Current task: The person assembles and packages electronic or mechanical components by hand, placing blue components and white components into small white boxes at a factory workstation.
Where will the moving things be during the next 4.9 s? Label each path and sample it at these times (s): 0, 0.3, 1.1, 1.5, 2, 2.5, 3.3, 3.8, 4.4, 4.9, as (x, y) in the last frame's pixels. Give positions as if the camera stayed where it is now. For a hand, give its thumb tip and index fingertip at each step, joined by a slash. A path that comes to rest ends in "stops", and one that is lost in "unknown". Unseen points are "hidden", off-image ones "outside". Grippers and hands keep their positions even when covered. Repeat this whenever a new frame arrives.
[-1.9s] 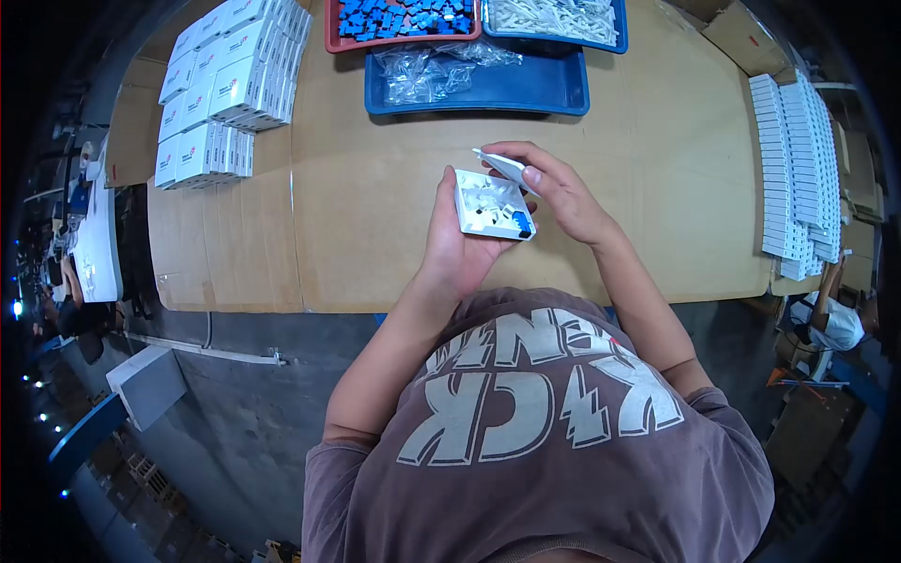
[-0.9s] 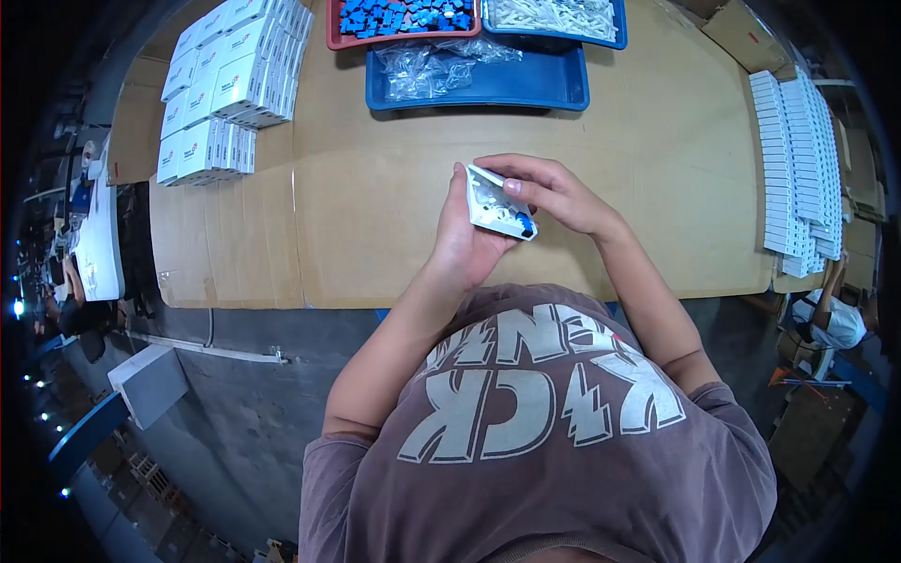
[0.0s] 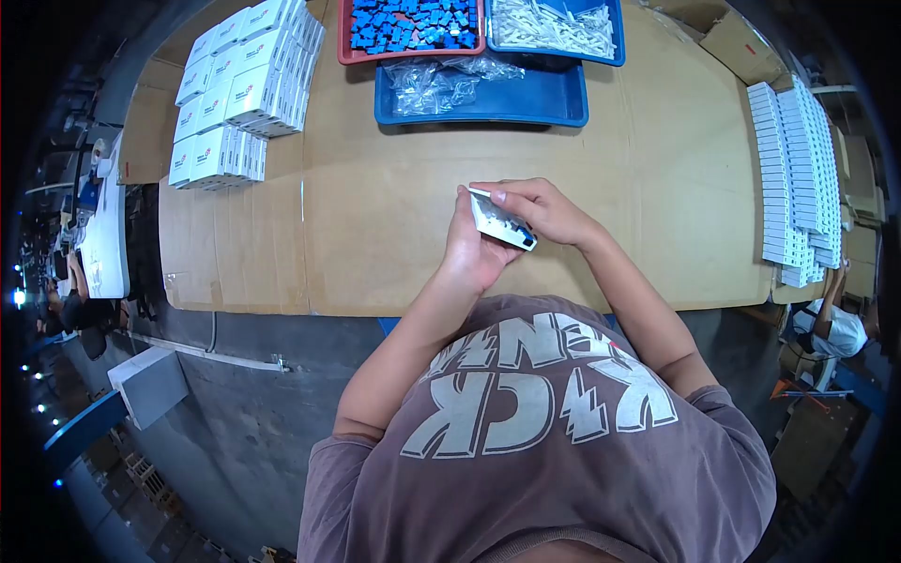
white plastic box base with blue connector: (500, 224) (497, 208) (496, 222) (492, 222) (496, 225) (500, 201) (508, 193) (496, 214) (497, 203) (506, 208)
white plastic box lid with logo: (489, 194) (498, 177) (493, 196) (487, 201) (498, 219) (505, 212) (515, 209) (502, 209) (544, 163) (515, 169)
left hand: (462, 187)/(503, 188) (453, 177)/(504, 176) (461, 188)/(503, 190) (455, 190)/(496, 188) (481, 194)/(499, 191) (505, 212)/(497, 181) (514, 222)/(502, 178) (479, 190)/(481, 161) (463, 174)/(509, 172) (469, 177)/(513, 176)
right hand: (496, 193)/(476, 191) (510, 172)/(484, 167) (501, 201)/(479, 190) (492, 207)/(471, 189) (507, 195)/(477, 179) (530, 191)/(519, 175) (536, 190)/(524, 172) (498, 251)/(494, 171) (560, 163)/(528, 132) (529, 182)/(503, 160)

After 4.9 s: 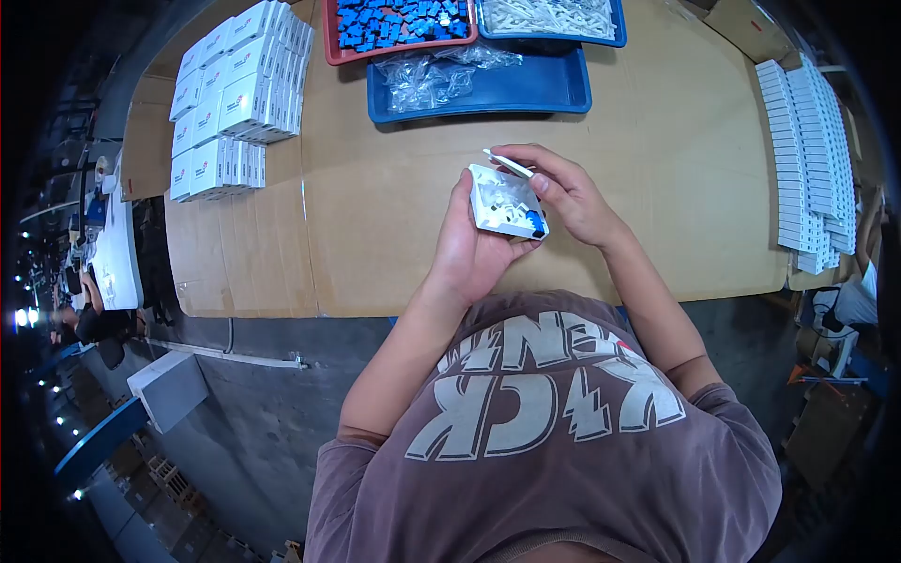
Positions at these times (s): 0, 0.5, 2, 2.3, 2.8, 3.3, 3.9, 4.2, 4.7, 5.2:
white plastic box lid with logo: (512, 165) (504, 177) (501, 167) (501, 167) (499, 174) (501, 179) (495, 183) (492, 203) (514, 195) (513, 202)
left hand: (465, 174)/(513, 170) (468, 175)/(517, 171) (475, 163)/(520, 166) (475, 162)/(521, 159) (468, 171)/(517, 165) (471, 171)/(518, 166) (460, 171)/(508, 164) (448, 173)/(499, 167) (511, 179)/(510, 147) (498, 192)/(502, 159)
right hand: (528, 178)/(500, 155) (518, 185)/(487, 172) (514, 167)/(486, 159) (515, 170)/(487, 161) (511, 178)/(482, 167) (515, 186)/(484, 171) (505, 192)/(479, 166) (492, 223)/(472, 176) (540, 157)/(518, 143) (534, 181)/(525, 154)

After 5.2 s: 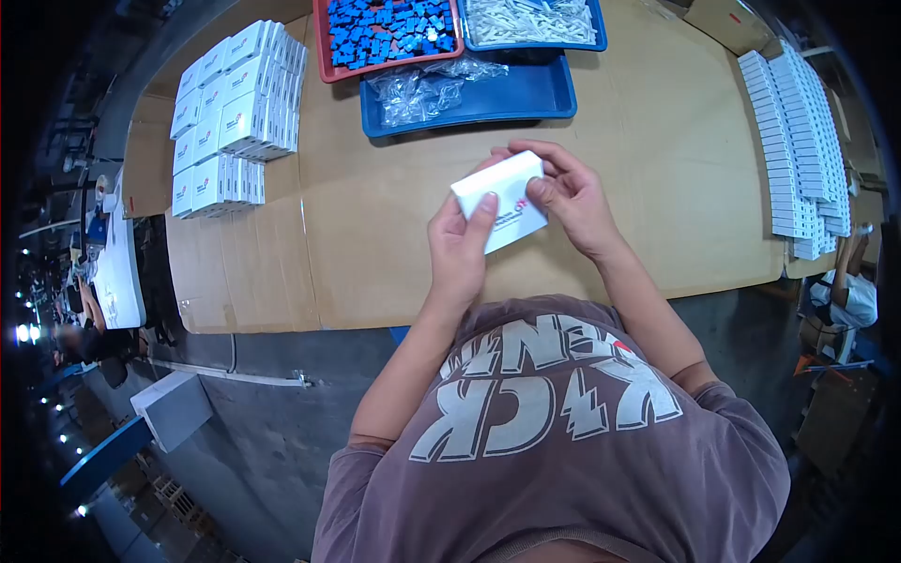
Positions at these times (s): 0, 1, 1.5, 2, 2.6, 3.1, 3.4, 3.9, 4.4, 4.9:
white plastic box base with blue connector: (497, 196) (515, 198) (518, 204) (514, 199) (483, 216) (488, 187) (517, 187) (628, 155) (806, 219) (824, 222)
white plastic box lid with logo: (503, 204) (518, 211) (522, 217) (517, 212) (490, 227) (514, 203) (526, 191) (625, 152) (809, 217) (825, 221)
left hand: (488, 194)/(491, 164) (513, 227)/(496, 182) (510, 232)/(501, 195) (516, 223)/(501, 184) (488, 237)/(482, 200) (471, 194)/(455, 175) (516, 230)/(492, 197) (506, 235)/(506, 221) (504, 237)/(506, 229) (505, 236)/(506, 229)
right hand: (521, 182)/(512, 158) (535, 224)/(530, 185) (537, 233)/(533, 190) (531, 217)/(532, 183) (518, 226)/(515, 191) (530, 175)/(528, 138) (491, 236)/(529, 142) (636, 152)/(640, 131) (814, 236)/(810, 224) (826, 211)/(823, 219)

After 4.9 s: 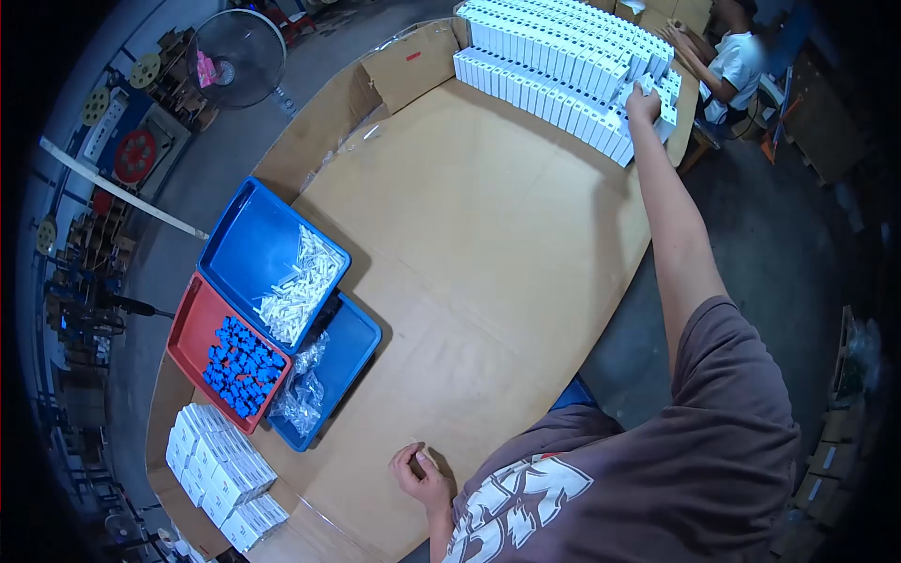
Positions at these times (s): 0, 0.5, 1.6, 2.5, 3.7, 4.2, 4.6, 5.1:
white plastic box with logo cover: hidden hidden (175, 495) (175, 452) (338, 448) (379, 486) (382, 483) (372, 485)
left hand: (420, 454)/(417, 449) (422, 450)/(419, 446) (322, 548)/(312, 548) (317, 556)/(306, 560) (335, 529)/(332, 523) (369, 466)/(393, 441) (375, 469)/(396, 447) (368, 468)/(391, 448)
right hand: (634, 80)/(641, 86) (617, 86)/(620, 85) (247, 428)/(241, 421) (176, 468)/(170, 437) (341, 402)/(329, 413) (368, 455)/(350, 444) (408, 492)/(369, 459) (400, 493)/(366, 456)

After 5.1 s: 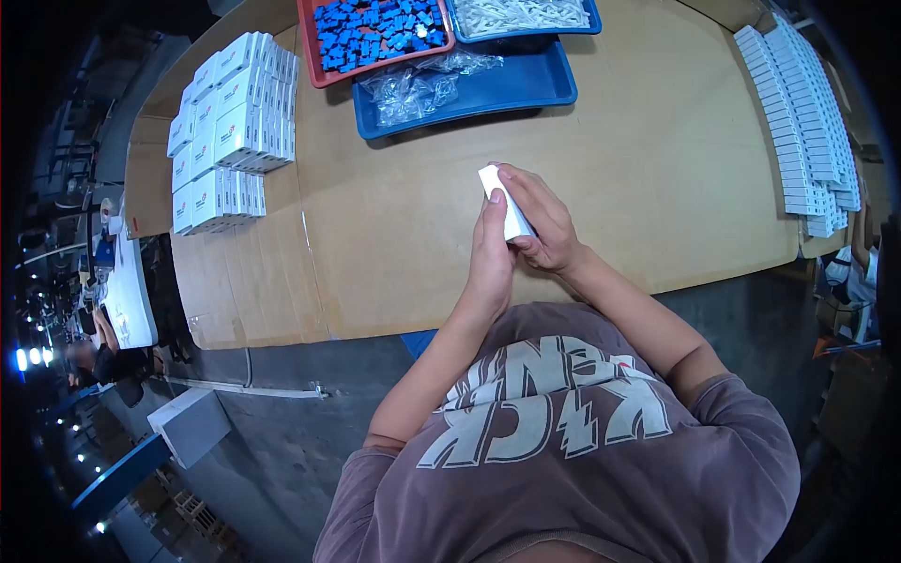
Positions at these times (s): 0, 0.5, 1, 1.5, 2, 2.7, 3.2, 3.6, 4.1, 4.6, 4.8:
white plastic box with logo cover: (507, 204) (495, 205) (479, 205) (479, 210) (480, 205) (473, 216) (472, 231) (467, 240) (462, 219) (495, 230) (491, 229)
left hand: (489, 189)/(521, 193) (480, 192)/(512, 195) (472, 193)/(466, 166) (479, 201)/(464, 165) (494, 217)/(448, 162) (487, 240)/(452, 170) (468, 250)/(457, 184) (463, 267)/(454, 191) (486, 259)/(421, 171) (453, 208)/(500, 191) (450, 208)/(496, 190)
right hand: (512, 245)/(502, 175) (510, 242)/(495, 180) (496, 212)/(484, 177) (497, 222)/(484, 186) (509, 196)/(492, 172) (477, 224)/(469, 191) (483, 228)/(467, 199) (482, 235)/(464, 204) (496, 204)/(466, 191) (494, 269)/(481, 193) (490, 276)/(481, 199)

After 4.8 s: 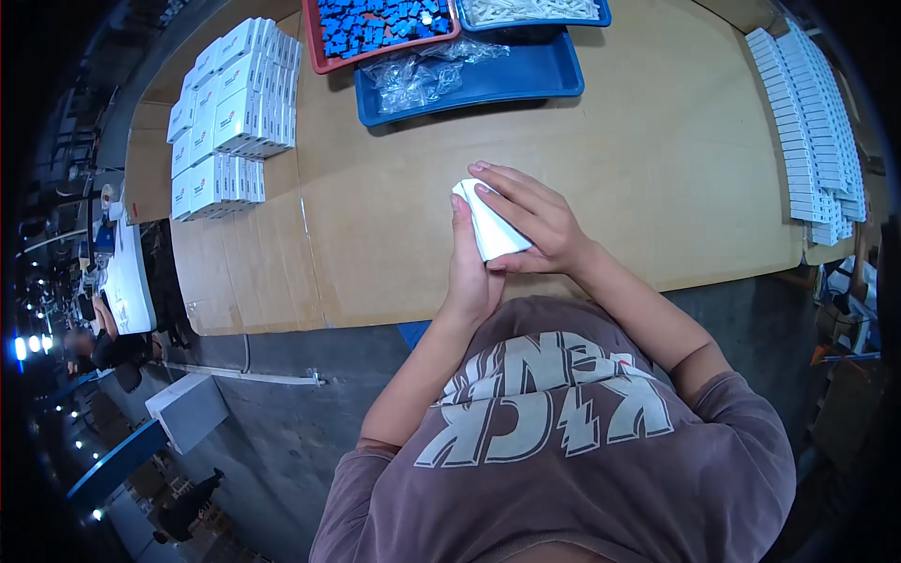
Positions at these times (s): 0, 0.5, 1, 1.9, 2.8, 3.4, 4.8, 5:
white plastic box with logo cover: (490, 221) (498, 219) (476, 194) (481, 194) (484, 190) (476, 187) (483, 200) (480, 205)
left hand: (449, 198)/(497, 181) (459, 198)/(507, 187) (469, 188)/(472, 170) (475, 190)/(499, 188) (510, 223)/(445, 153) (455, 186)/(457, 152) (494, 224)/(460, 158) (500, 220)/(456, 161)
right hand: (488, 269)/(480, 189) (502, 262)/(492, 185) (519, 198)/(493, 164) (510, 216)/(502, 186) (514, 184)/(491, 182) (488, 224)/(488, 179) (507, 185)/(489, 185) (488, 205)/(482, 185)

